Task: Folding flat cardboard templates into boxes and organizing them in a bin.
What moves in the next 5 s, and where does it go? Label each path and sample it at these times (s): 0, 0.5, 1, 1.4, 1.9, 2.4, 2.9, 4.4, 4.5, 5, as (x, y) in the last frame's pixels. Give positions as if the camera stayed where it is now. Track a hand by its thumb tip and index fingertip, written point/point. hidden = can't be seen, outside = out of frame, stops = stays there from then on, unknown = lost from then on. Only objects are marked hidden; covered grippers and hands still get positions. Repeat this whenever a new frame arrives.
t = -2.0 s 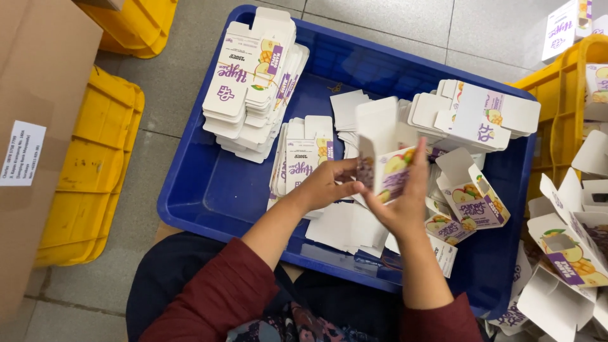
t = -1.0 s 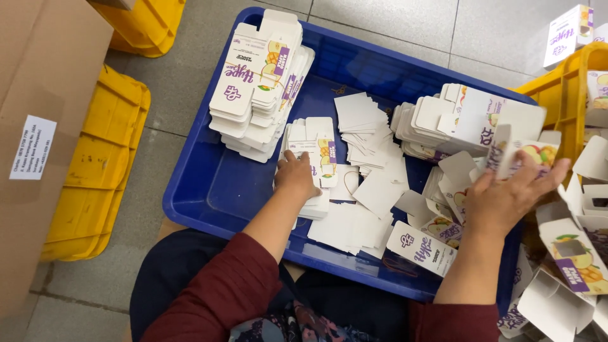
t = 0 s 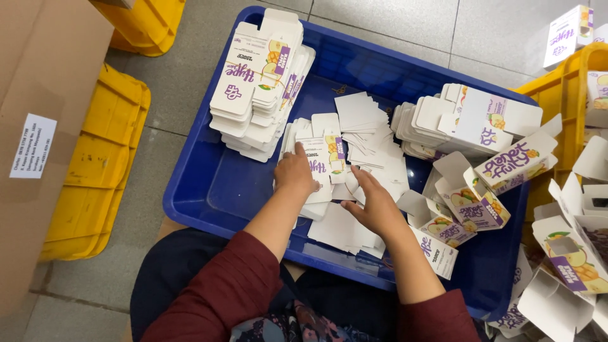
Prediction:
fruit-print carton: (321, 158) (328, 168) (331, 163) (357, 162) (354, 170) (357, 185) (350, 192) stops
left hand: (314, 185)/(295, 147) (295, 177)/(297, 178) (320, 182)/(305, 169) (367, 180)/(348, 160) (371, 187)/(338, 114) (367, 187)/(359, 147) (360, 169)/(359, 157) (364, 186)/(356, 149) (364, 184)/(356, 148) (367, 178)/(365, 153)
right hand: (345, 205)/(353, 166) (344, 212)/(348, 178) (355, 185)/(367, 160) (368, 170)/(370, 152) (364, 179)/(353, 175) (381, 179)/(386, 146) (358, 182)/(372, 175) (369, 182)/(371, 164) (365, 183)/(369, 163) (362, 182)/(364, 163)

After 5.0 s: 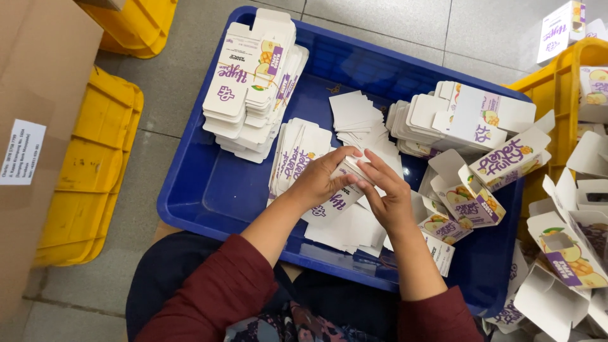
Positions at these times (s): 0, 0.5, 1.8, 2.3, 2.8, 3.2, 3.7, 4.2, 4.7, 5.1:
fruit-print carton: (340, 189) (341, 189) (340, 182) (351, 165) (339, 153) (334, 136) stops
left hand: (361, 176)/(360, 151) (356, 175)/(355, 155) (330, 149)/(339, 139) (332, 140)/(324, 132) (341, 171)/(339, 141) (341, 159)/(326, 129) (340, 156)/(323, 128) stops
right hand: (357, 181)/(359, 162) (360, 181)/(372, 169) (399, 169)/(412, 136) (359, 185)/(373, 147) (405, 155)/(371, 163) (348, 228)/(340, 207) (365, 210)/(364, 203) (374, 213)/(373, 192) (372, 199)/(370, 199) (376, 194)/(374, 198)

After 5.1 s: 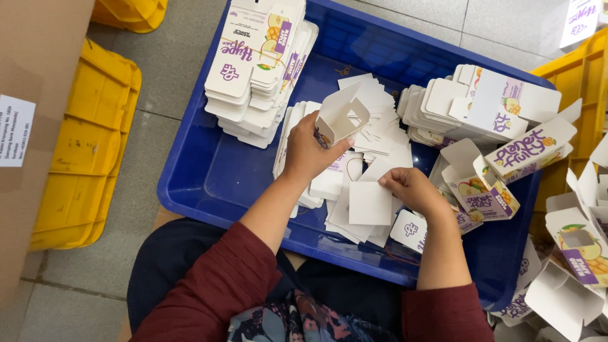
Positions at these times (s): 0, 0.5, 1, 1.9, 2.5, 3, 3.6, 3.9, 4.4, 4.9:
fruit-print carton: (340, 119) (338, 118) (366, 183) (342, 145) (327, 125) (325, 123) (329, 123) (361, 181) (368, 166) (356, 160)
white insert card: (370, 202) (403, 216) (396, 196) (392, 132) (361, 95) (357, 95) (359, 99) (385, 143) (359, 197) (359, 197)
white insert card: hidden hidden hidden (382, 186) (368, 183) (385, 175) (385, 175) hidden hidden hidden
white insert card: hidden hidden hidden hidden (352, 218) (343, 229) (380, 203) (465, 163) (458, 151) (394, 167)
left hand: (352, 142)/(331, 113) (352, 146)/(333, 123) (363, 207)/(374, 184) (351, 154)/(351, 138) (341, 122)/(330, 116) (341, 119)/(331, 115) (346, 136)/(335, 123) (358, 203)/(351, 185) (362, 196)/(367, 149) (359, 181)/(358, 140)
right hand: (383, 184)/(380, 188) (385, 169)/(387, 180) (421, 144)/(409, 150) (377, 180)/(384, 164) (365, 176)/(362, 170) (339, 222)/(329, 215) (372, 234)/(360, 197) (467, 174)/(457, 147) (461, 163)/(452, 148) (381, 171)/(393, 158)

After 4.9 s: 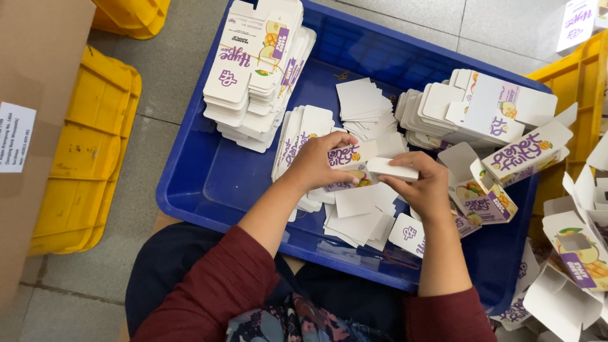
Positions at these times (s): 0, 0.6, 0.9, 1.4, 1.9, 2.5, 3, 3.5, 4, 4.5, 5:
fruit-print carton: (353, 163) (344, 157) (344, 163) (346, 170) (349, 174) (345, 151) (463, 154) (563, 157) (481, 245) (484, 260) (484, 260)
fruit-print carton: (313, 136) (313, 136) (313, 136) (313, 136) (313, 136) (313, 136) (313, 136) (330, 156) (322, 156) (322, 160) (320, 119)
white insert card: (391, 170) (376, 167) (374, 176) hidden hidden hidden hidden hidden hidden hidden hidden
left hand: (356, 184)/(356, 143) (355, 145)/(330, 126) (359, 152)/(337, 133) (354, 140)/(345, 142) (354, 137)/(348, 147) (322, 113)/(344, 127) (299, 111)/(313, 106) (332, 181)/(332, 143) (324, 175)/(303, 141) (301, 163)/(294, 128) (311, 134)/(309, 121)
right hand: (378, 174)/(391, 161) (385, 172)/(375, 158) (379, 183)/(376, 166) (356, 189)/(350, 176) (357, 185)/(354, 182) (374, 170)/(378, 168) unknown

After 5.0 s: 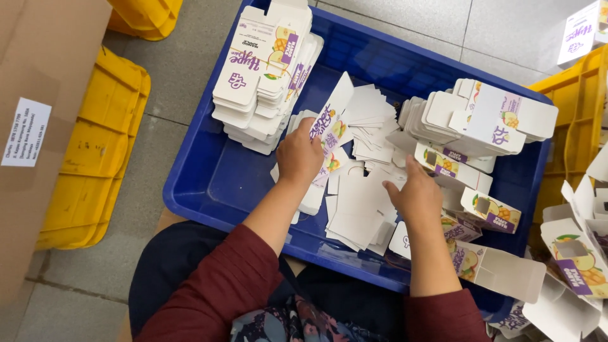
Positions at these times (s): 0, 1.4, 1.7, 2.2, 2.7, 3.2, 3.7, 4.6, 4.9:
fruit-print carton: (328, 123) (367, 153) (351, 153) (385, 165) (372, 186) (361, 193) (356, 194) (355, 189) (356, 188)
left hand: (315, 138)/(314, 125) (370, 179)/(358, 136) (356, 148)/(343, 126) (360, 160)/(349, 113) (377, 174)/(379, 140) (369, 171)/(372, 156) (374, 182)/(377, 163) (371, 173)/(373, 140) (371, 169)/(377, 143)
right hand: (387, 186)/(409, 160) (355, 179)/(367, 156) (390, 177)/(386, 140) (386, 177)/(415, 146) (380, 176)/(400, 155) (425, 169)/(406, 163) (412, 167)/(404, 153) (381, 175)/(385, 150) (377, 182)/(383, 158)

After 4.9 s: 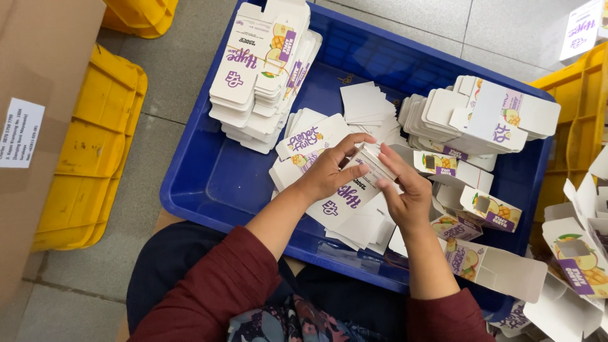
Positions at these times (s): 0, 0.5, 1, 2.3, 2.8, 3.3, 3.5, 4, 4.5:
fruit-print carton: (354, 186) (354, 186) (352, 185) (390, 163) (332, 101) (335, 102) stops
white insert card: hidden hidden hidden hidden (357, 198) (356, 205) (352, 214) (392, 204) (395, 187)
left hand: (370, 167)/(376, 141) (366, 159)/(370, 143) (365, 159)/(368, 147) (372, 202)/(365, 125) (344, 131)/(317, 108) stops
right hand: (376, 180)/(382, 156) (377, 178)/(388, 156) (375, 174)/(382, 162) (378, 179)/(389, 163) (368, 206)/(371, 199) (347, 229)/(376, 215) (346, 220)/(374, 205) (391, 200)/(395, 197) (402, 188)/(414, 162)

